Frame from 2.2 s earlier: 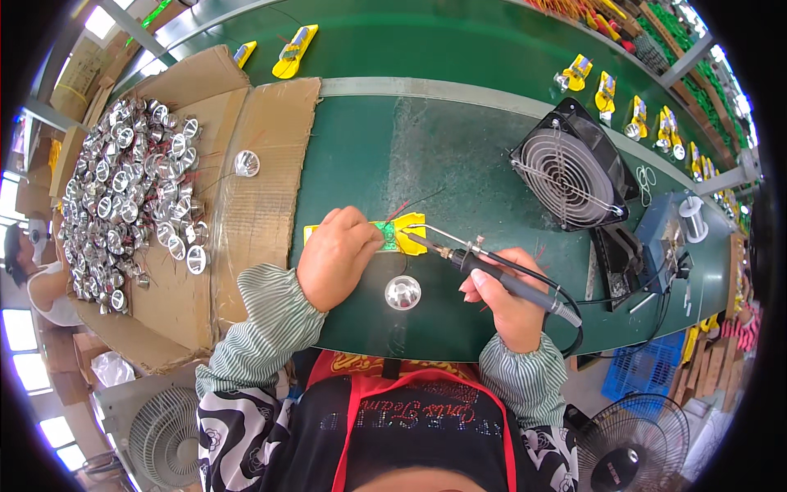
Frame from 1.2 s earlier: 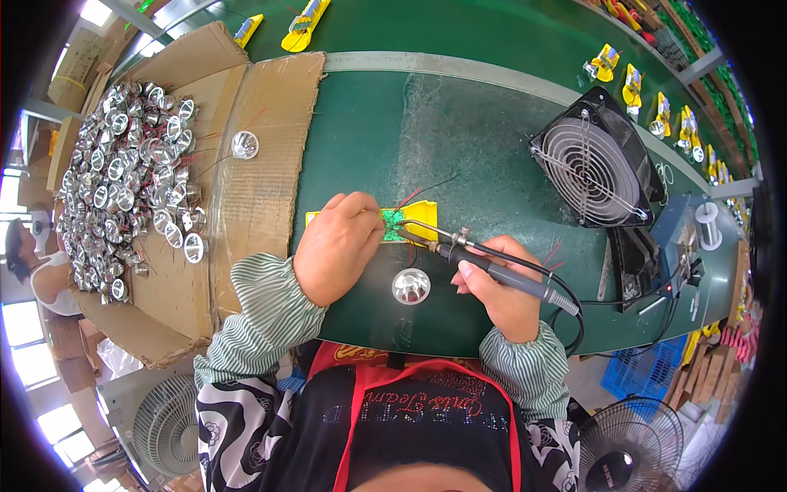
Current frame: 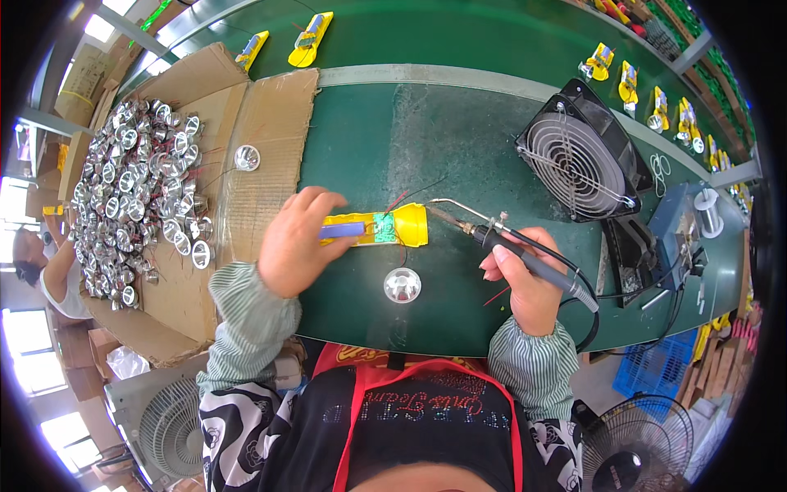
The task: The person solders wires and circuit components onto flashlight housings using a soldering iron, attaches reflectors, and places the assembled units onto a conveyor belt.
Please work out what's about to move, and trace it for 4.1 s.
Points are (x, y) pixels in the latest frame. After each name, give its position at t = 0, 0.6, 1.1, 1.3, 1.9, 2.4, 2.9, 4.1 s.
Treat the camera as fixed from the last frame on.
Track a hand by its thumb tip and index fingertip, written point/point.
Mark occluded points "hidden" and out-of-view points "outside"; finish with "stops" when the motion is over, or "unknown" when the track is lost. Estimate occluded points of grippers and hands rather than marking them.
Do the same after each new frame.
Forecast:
soldering iron: (521, 257) (535, 248) (530, 248) (524, 246) (530, 254) (510, 265) (493, 266) (460, 251)
yellow flashlight housing: (366, 229) (463, 59) (549, 51) stops
yellow flashlight housing: (310, 39) (310, 39) (310, 39) (319, 37) (388, 190) (379, 202) stops
silver reflector with wires: (402, 285) (506, 90) (592, 59) stops
silver reflector with wires: (247, 159) (247, 159) (247, 159) (247, 159) (247, 159) (247, 159) (234, 215) hidden
left hand: (344, 239)/(340, 207) (455, 96)/(437, 73) (342, 46)/(334, 10) (319, 55)/(314, 21) (367, 255)/(371, 205) (217, 177)/(212, 180) (229, 180)/(225, 155) (343, 236)/(337, 234)
right hand: (499, 250)/(501, 240) (517, 244)/(524, 235) (507, 239)/(511, 230) (501, 235)/(506, 229) (510, 248)/(515, 240) (475, 257)/(479, 244) (460, 258)/(463, 253) (428, 251)/(434, 238)

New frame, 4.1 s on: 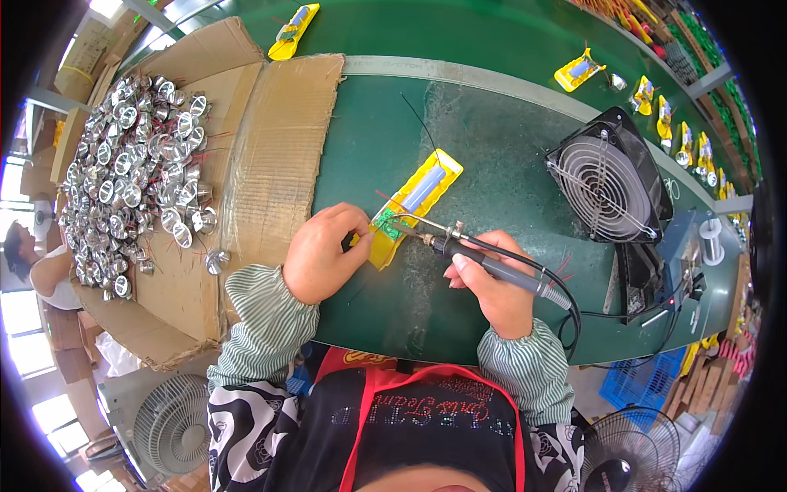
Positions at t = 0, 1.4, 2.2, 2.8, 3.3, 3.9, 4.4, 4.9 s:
soldering iron: (489, 264) hidden (510, 273) (496, 269) (491, 270) (510, 270) (534, 275) (522, 280)
silver reflector with wires: hidden (321, 255) hidden hidden hidden hidden (366, 282) (366, 282)
left hand: (365, 238)/(358, 234) (296, 287)/(291, 283) (367, 240)/(369, 232) (371, 238)/(367, 233) (375, 237)/(370, 234) (374, 235)/(370, 231) (347, 236)/(347, 228) (372, 270)/(373, 254)

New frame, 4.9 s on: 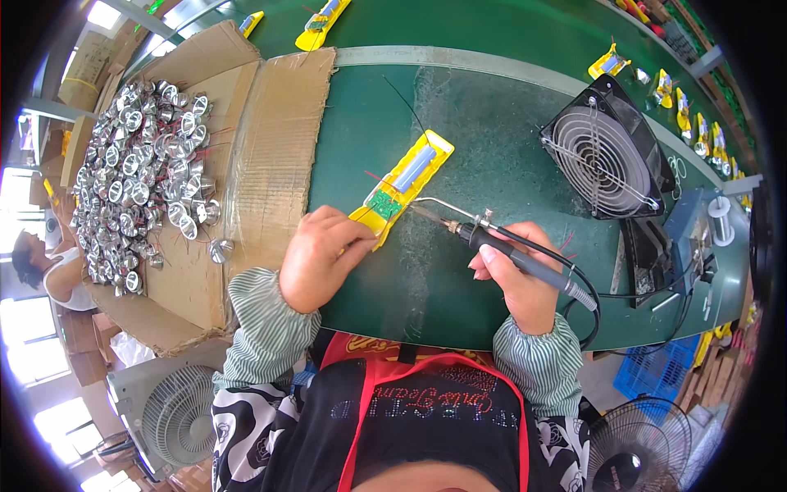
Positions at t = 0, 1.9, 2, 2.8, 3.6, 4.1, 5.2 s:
soldering iron: (516, 257) (502, 249) (503, 249) (544, 259) (554, 274) (522, 274) (495, 272)
yellow flashlight housing: (402, 188) (402, 188) (402, 188) (400, 188) (379, 227) stops
right hand: (486, 250)/(493, 240) (474, 245)/(480, 234) (474, 246)/(481, 234) (522, 253)/(527, 241) (533, 271)/(544, 251) (498, 271)/(504, 256) (465, 269)/(471, 256)

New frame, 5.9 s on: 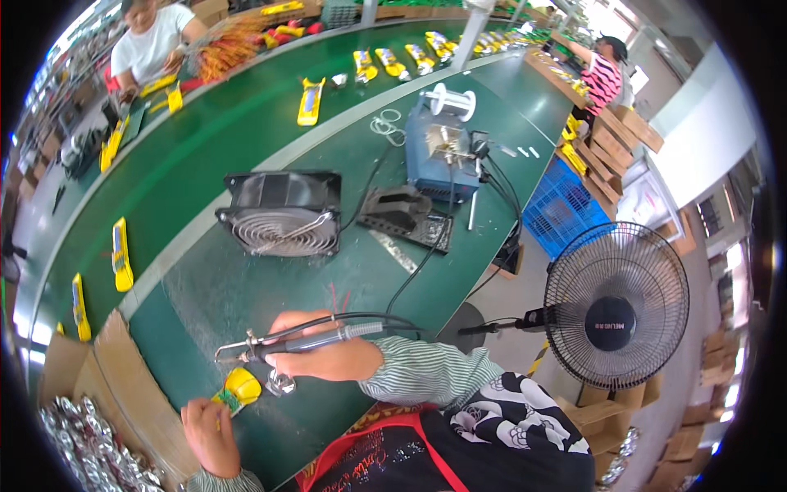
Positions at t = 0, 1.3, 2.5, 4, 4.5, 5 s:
soldering iron: (307, 341) (326, 312) (321, 331) (293, 389) (288, 391) (298, 381)
yellow flashlight housing: (226, 399) (167, 187) (132, 252) stops
yellow flashlight housing: (122, 253) (122, 253) (224, 389) (226, 397) stops
silver reflector with wires: (280, 383) (202, 154) (142, 214) stops
left hand: (223, 416)/(220, 414) (182, 208)/(166, 207) (247, 421)/(213, 393) (234, 436)/(229, 437) stops
right hand: (276, 361)/(276, 353) (300, 323)/(301, 312) (299, 340)/(296, 325) (279, 407)/(273, 394) (277, 410)/(272, 397) (282, 399)/(277, 385)

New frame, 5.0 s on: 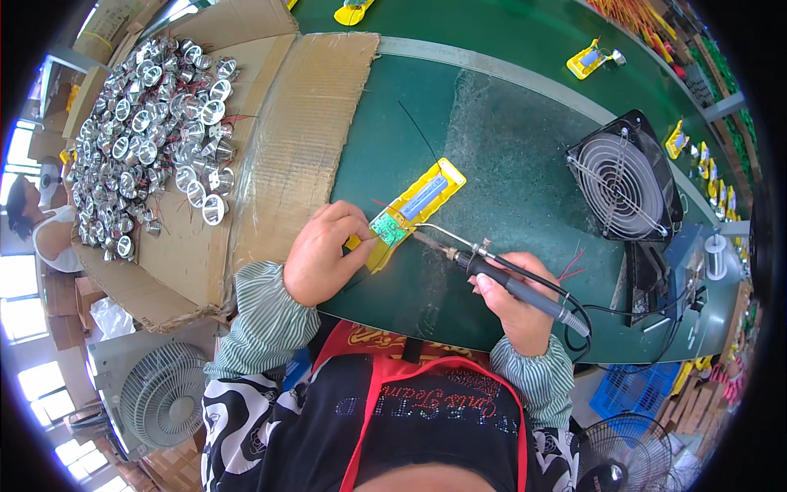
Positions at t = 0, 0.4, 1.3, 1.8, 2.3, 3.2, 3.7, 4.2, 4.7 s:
soldering iron: (512, 284) (492, 280) (499, 276) (520, 286) (564, 286) (556, 299) (512, 283) (507, 284) (538, 284)
yellow flashlight housing: (408, 212) (408, 212) (408, 212) (408, 212) (408, 216) (397, 224) (399, 223) (398, 227) (387, 218)
left hand: (367, 246)/(362, 240) (367, 235)/(362, 233) (369, 234)/(362, 235) (369, 239)/(364, 234) (382, 206)/(428, 210) (393, 231)/(390, 223) (392, 231)/(391, 222) (390, 236)/(392, 227) (386, 231)/(386, 227)
right hand: (479, 279)/(486, 264) (459, 278)/(466, 262) (466, 274)/(473, 261) (487, 281)/(495, 266) (540, 277)/(550, 260) (528, 292)/(541, 271) (481, 277)/(490, 263) (475, 279)/(483, 264) (511, 277)/(518, 264)

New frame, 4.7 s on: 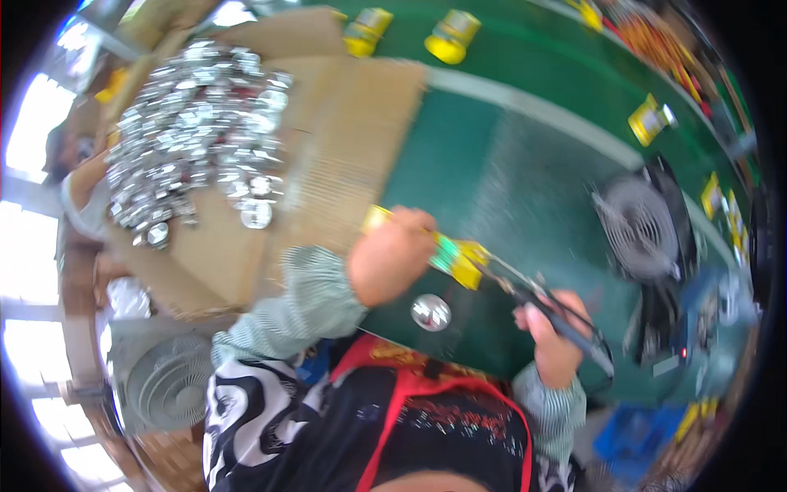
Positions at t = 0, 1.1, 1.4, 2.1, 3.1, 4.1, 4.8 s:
soldering iron: (556, 322) (590, 321) (591, 316) (595, 316) (566, 326) (516, 294) (534, 307)
yellow flashlight housing: (430, 247) (519, 145) (604, 98) (618, 110) stops
yellow flashlight housing: (453, 36) (453, 36) (453, 36) (488, 112) (454, 232) stops
silver reflector with wires: (430, 312) (548, 195) (651, 108) (649, 115) stops
left hand: (425, 258)/(426, 255) (493, 159)/(486, 138) (589, 110)/(576, 81) (468, 147)/(490, 111) (300, 189)/(298, 181) (414, 250)/(409, 246) (412, 248)/(408, 244)
right hand: (533, 314)/(541, 302) (574, 306)/(580, 298) (575, 300)/(582, 295) (579, 301)/(585, 294) (542, 314)/(551, 301) (490, 288)/(497, 277) (508, 298)/(516, 287)

